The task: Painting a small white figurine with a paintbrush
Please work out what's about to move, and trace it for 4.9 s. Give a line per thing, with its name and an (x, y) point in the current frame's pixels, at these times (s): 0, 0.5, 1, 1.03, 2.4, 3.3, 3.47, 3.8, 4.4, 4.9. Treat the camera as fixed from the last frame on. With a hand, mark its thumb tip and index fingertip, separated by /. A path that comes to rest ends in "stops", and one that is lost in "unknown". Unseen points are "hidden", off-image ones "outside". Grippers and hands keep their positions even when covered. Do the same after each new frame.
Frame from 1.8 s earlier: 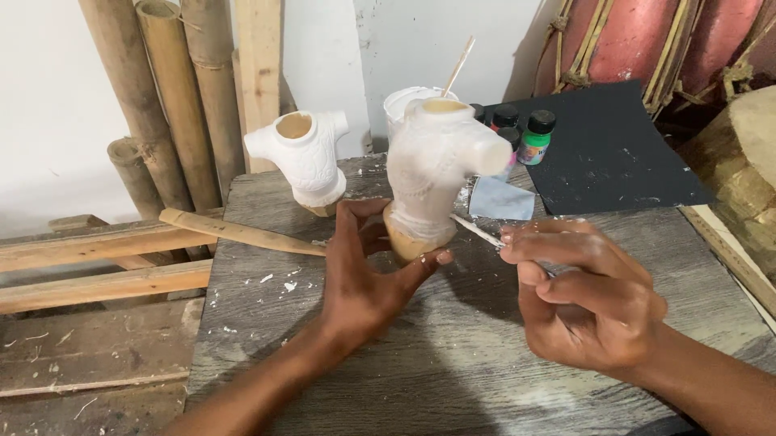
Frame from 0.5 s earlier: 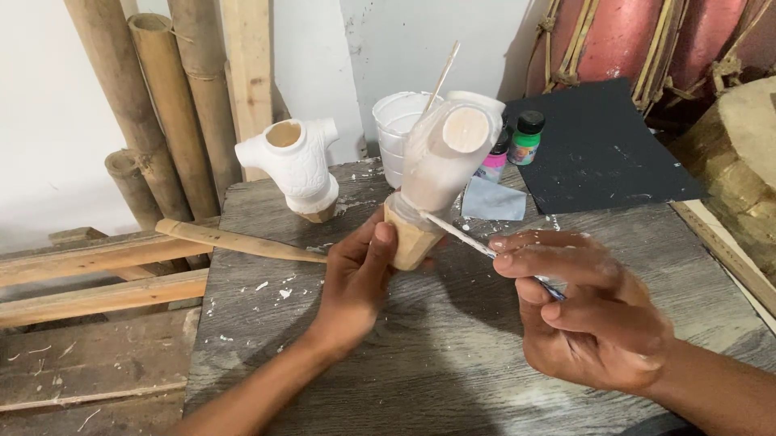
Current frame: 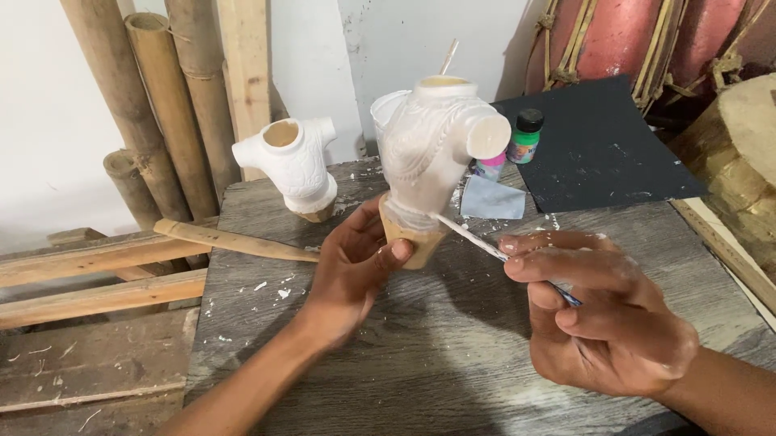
larger white torso figurine: (429, 167) (434, 163) (424, 170) (425, 172) (435, 178) (436, 179) (432, 176) (436, 179) (443, 183) (435, 178)
thin blue-handled paintbrush: (512, 262) (517, 252) (522, 242) (524, 244) (501, 271) (486, 273) (503, 266) (497, 275) (477, 271) (489, 271)
left hand: (406, 249)/(406, 198) (394, 242)/(394, 197) (431, 265)/(410, 216) (432, 266)/(409, 216) (428, 257)/(391, 211) (429, 258)/(393, 211) (428, 258)/(391, 209) (430, 257)/(394, 209) (434, 261)/(399, 215) (429, 258)/(395, 209)
right hand: (539, 294)/(573, 314) (542, 280)/(572, 301) (541, 260)/(569, 282) (540, 265)/(571, 286) (514, 291)/(551, 310) (506, 297)/(540, 315) (517, 287)/(553, 302) (510, 295)/(544, 311) (494, 295)/(529, 314) (508, 294)/(543, 310)

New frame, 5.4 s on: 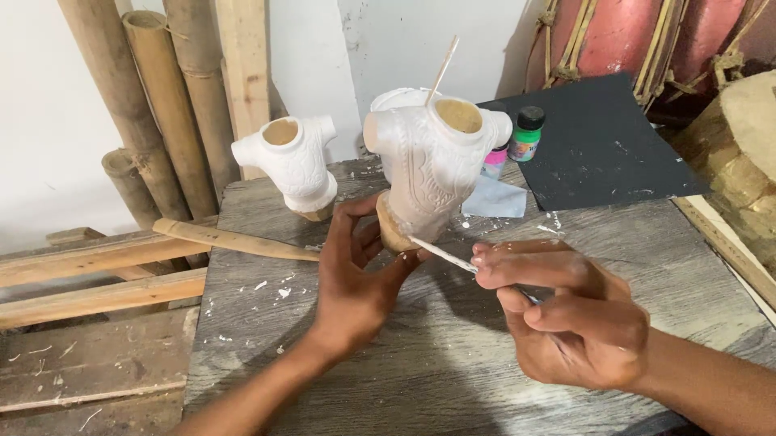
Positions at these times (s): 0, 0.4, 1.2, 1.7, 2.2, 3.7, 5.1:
larger white torso figurine: (429, 173) (429, 173) (437, 176) (436, 176) (363, 143) (352, 144) (412, 162)
thin blue-handled paintbrush: (487, 275) (500, 277) (483, 284) (493, 280) (656, 58) (489, 53) (488, 231)
left hand: (427, 255)/(387, 207) (426, 253)/(388, 205) (426, 257)/(394, 209) (427, 256)/(391, 206) (399, 236)/(347, 192) (397, 230)/(338, 197) (422, 243)/(372, 205)
right hand: (512, 297)/(549, 316) (511, 302)/(546, 318) (499, 307)/(531, 325) (507, 303)/(542, 321) (721, 81)/(661, 64) (498, 43)/(517, 38) (482, 238)/(522, 236)

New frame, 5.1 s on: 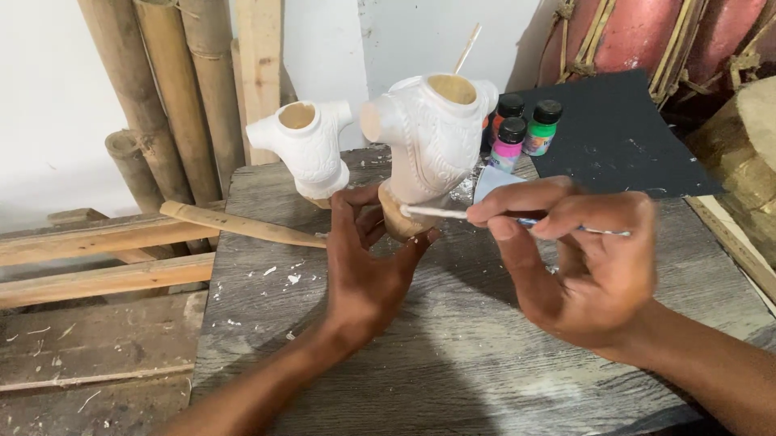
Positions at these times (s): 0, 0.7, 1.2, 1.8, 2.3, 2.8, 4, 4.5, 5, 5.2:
larger white torso figurine: (428, 151) (412, 145) (412, 146) (411, 145) (422, 153) (413, 151) (434, 145) (428, 156) (445, 141) (442, 148)
thin blue-handled paintbrush: (512, 220) (518, 218) (551, 211) (544, 188) (502, 228) (545, 210) (579, 203) (568, 237) (587, 227) (572, 230)
left hand: (435, 234)/(386, 194) (430, 228)/(378, 197) (430, 229)/(378, 196) (432, 230)/(379, 196) (437, 234)/(389, 198) (437, 234)/(392, 200) (431, 241)/(411, 196) (448, 259)/(436, 200) (436, 239)/(433, 196) (438, 239)/(426, 186)
right hand: (504, 227)/(549, 225) (521, 218)/(573, 226) (534, 207)/(593, 225) (531, 192)/(572, 194) (511, 239)/(556, 246) (532, 210)/(575, 220) (559, 201)/(616, 218) (558, 247)/(614, 254) (575, 231)/(640, 242) (564, 238)/(621, 251)

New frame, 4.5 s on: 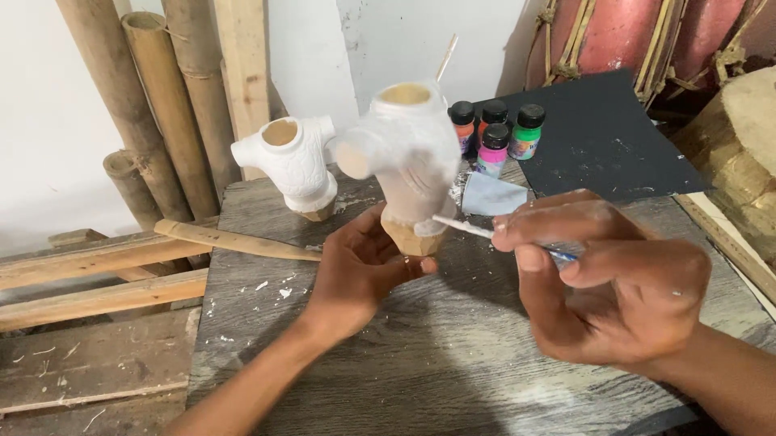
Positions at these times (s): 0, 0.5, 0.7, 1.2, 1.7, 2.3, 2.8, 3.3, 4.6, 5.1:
larger white torso figurine: (410, 167) (424, 153) (422, 159) (423, 170) (412, 165) (415, 169) (406, 163) (412, 165) (417, 167) (397, 160)
thin blue-handled paintbrush: (540, 247) (555, 236) (542, 240) (500, 252) (499, 245) (494, 245) (517, 250) (519, 247) (500, 256) (541, 181)
left hand: (433, 269)/(421, 210) (418, 250)/(417, 206) (421, 250)/(410, 196) (430, 259)/(414, 201) (423, 249)/(403, 192) (425, 249)/(404, 194) (422, 244)/(399, 191) (423, 247)/(396, 188) (426, 249)/(392, 190) (416, 239)/(379, 185)
right hand: (531, 256)/(582, 264) (546, 240)/(605, 251) (536, 247)/(588, 261) (502, 264)/(545, 275) (499, 257)/(547, 265) (491, 257)/(538, 267) (507, 249)/(555, 261) (510, 248)/(558, 263) (496, 262)/(545, 275) (552, 178)/(582, 195)

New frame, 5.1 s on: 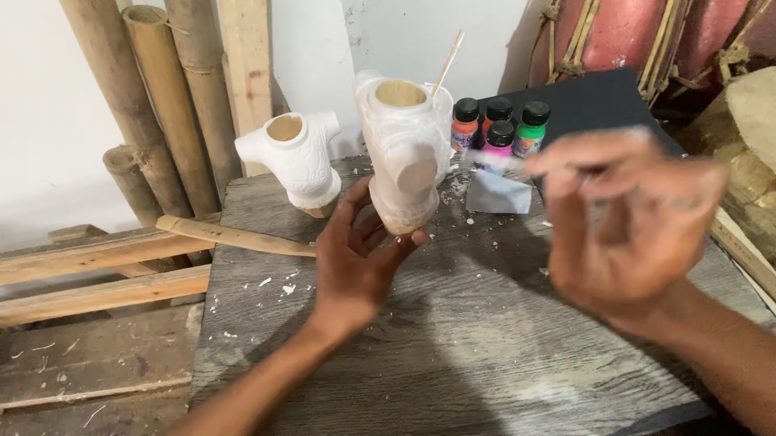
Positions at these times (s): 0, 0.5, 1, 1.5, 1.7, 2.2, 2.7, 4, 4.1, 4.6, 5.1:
larger white torso figurine: (403, 155) (380, 144) (380, 141) (376, 141) (379, 142) (387, 144) (393, 146) (396, 148) (398, 149) stops
thin blue-handled paintbrush: (552, 176) (439, 82) (459, 61) (515, 72) (528, 102) (512, 191) (510, 193) (512, 216) (505, 225) (472, 228) (476, 231)
left hand: (422, 234)/(384, 180) (405, 222)/(361, 174) (402, 219)/(357, 173) (403, 217)/(361, 172) (404, 218)/(363, 172) (410, 222)/(364, 174) (414, 226)/(373, 175) stops
right hand: (563, 172)/(594, 189) (439, 90)/(440, 94) (478, 20)/(468, 43) (524, 62)/(540, 52) (551, 80)/(571, 72) (511, 185)/(545, 194) (511, 186)/(543, 198) (508, 217)/(546, 228) (501, 227)/(537, 237) (475, 242)/(496, 251) (480, 244)/(504, 252)

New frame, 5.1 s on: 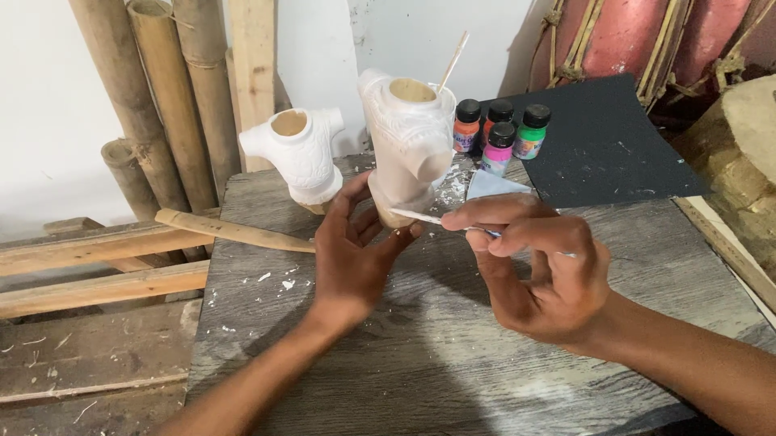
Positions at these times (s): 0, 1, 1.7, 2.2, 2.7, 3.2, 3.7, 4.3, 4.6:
larger white torso figurine: (406, 150) (405, 151) (395, 157) (409, 159) (417, 161) (422, 163) (417, 162) (414, 157) (410, 156)
thin blue-handled paintbrush: (480, 230) (503, 234) (505, 217) (514, 226) (499, 235) (490, 239) (500, 237) (501, 238) (514, 236)
left hand: (418, 228)/(378, 175) (420, 229)/(384, 176) (424, 234)/(417, 198) (436, 241)/(421, 203) (434, 240)/(418, 196) (435, 243)/(417, 192) (432, 238)/(418, 196) (431, 236)/(423, 200) (428, 236)/(422, 201)
right hand: (483, 243)/(507, 251) (509, 240)/(536, 251) (507, 227)/(536, 230) (505, 233)/(534, 229) (499, 243)/(522, 242) (483, 256)/(510, 248) (492, 242)/(520, 244) (498, 251)/(516, 251) (511, 242)/(523, 242)

